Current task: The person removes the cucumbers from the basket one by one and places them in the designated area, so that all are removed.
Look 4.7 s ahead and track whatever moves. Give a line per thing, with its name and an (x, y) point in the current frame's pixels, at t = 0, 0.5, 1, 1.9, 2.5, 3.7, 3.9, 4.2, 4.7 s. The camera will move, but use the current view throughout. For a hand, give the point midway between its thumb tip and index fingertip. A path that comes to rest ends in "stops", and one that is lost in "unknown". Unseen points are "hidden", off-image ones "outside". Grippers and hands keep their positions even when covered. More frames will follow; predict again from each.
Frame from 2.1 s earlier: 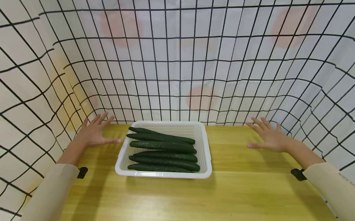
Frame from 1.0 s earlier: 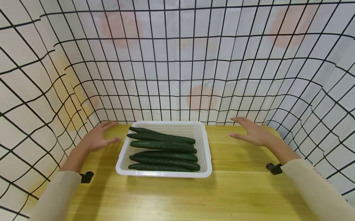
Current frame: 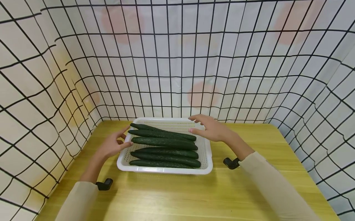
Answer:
dark green cucumber: (165, 142) (165, 142) (165, 142) (164, 143) (165, 136) (186, 119) (197, 120) (212, 122) (235, 125)
right hand: (192, 124) (175, 126) (166, 132) (163, 143) (164, 135) (188, 118) (197, 120) (211, 121) (232, 124)

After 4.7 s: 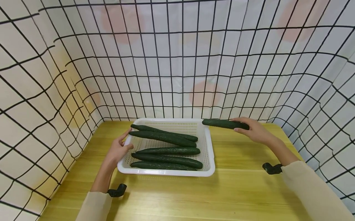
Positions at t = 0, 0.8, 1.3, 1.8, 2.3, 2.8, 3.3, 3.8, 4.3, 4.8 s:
dark green cucumber: (237, 125) (244, 135) (244, 138) (244, 140) (245, 143) stops
right hand: (235, 124) (241, 134) (238, 136) (239, 135) (238, 132) (225, 122) (199, 119) (179, 123) (172, 128) (169, 137)

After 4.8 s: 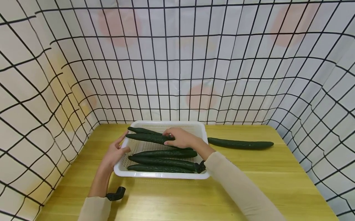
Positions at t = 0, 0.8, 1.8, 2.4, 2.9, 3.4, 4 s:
dark green cucumber: (160, 139) (160, 144) (163, 128) (187, 126) (215, 128) (241, 131) (245, 145)
right hand: (166, 139) (162, 144) (165, 127) (188, 126) (216, 128) (242, 131) (246, 144)

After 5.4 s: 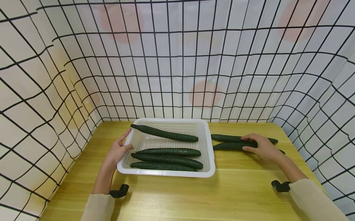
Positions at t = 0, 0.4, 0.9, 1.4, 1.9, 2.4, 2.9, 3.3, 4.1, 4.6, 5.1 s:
dark green cucumber: (164, 134) (164, 134) (164, 134) (164, 134) (164, 134) (164, 134) (165, 139) (165, 141) (171, 127) (197, 126) (224, 127)
right hand: (243, 143) (233, 135) (215, 127) (191, 121) (175, 124) (170, 133) (168, 139) (166, 140) (173, 126) (197, 124) (223, 126)

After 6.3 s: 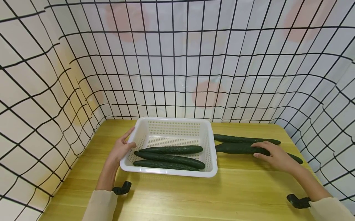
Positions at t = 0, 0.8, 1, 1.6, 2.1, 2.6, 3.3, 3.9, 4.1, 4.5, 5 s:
dark green cucumber: (258, 150) (255, 157) stops
right hand: (255, 150) (250, 155) (250, 155) (242, 143) (228, 133) (211, 129) (187, 137) (181, 142) (180, 144) (181, 148) (183, 151)

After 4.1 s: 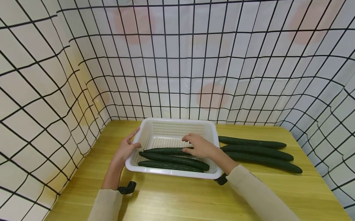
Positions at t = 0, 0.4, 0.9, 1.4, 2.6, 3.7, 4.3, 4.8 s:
dark green cucumber: (175, 151) (175, 151) (175, 151) (177, 148) (200, 138) (241, 145) (263, 157) (263, 165)
right hand: (185, 145) (185, 149) (187, 152) (183, 148) (208, 138) (251, 146) (270, 157) (270, 166)

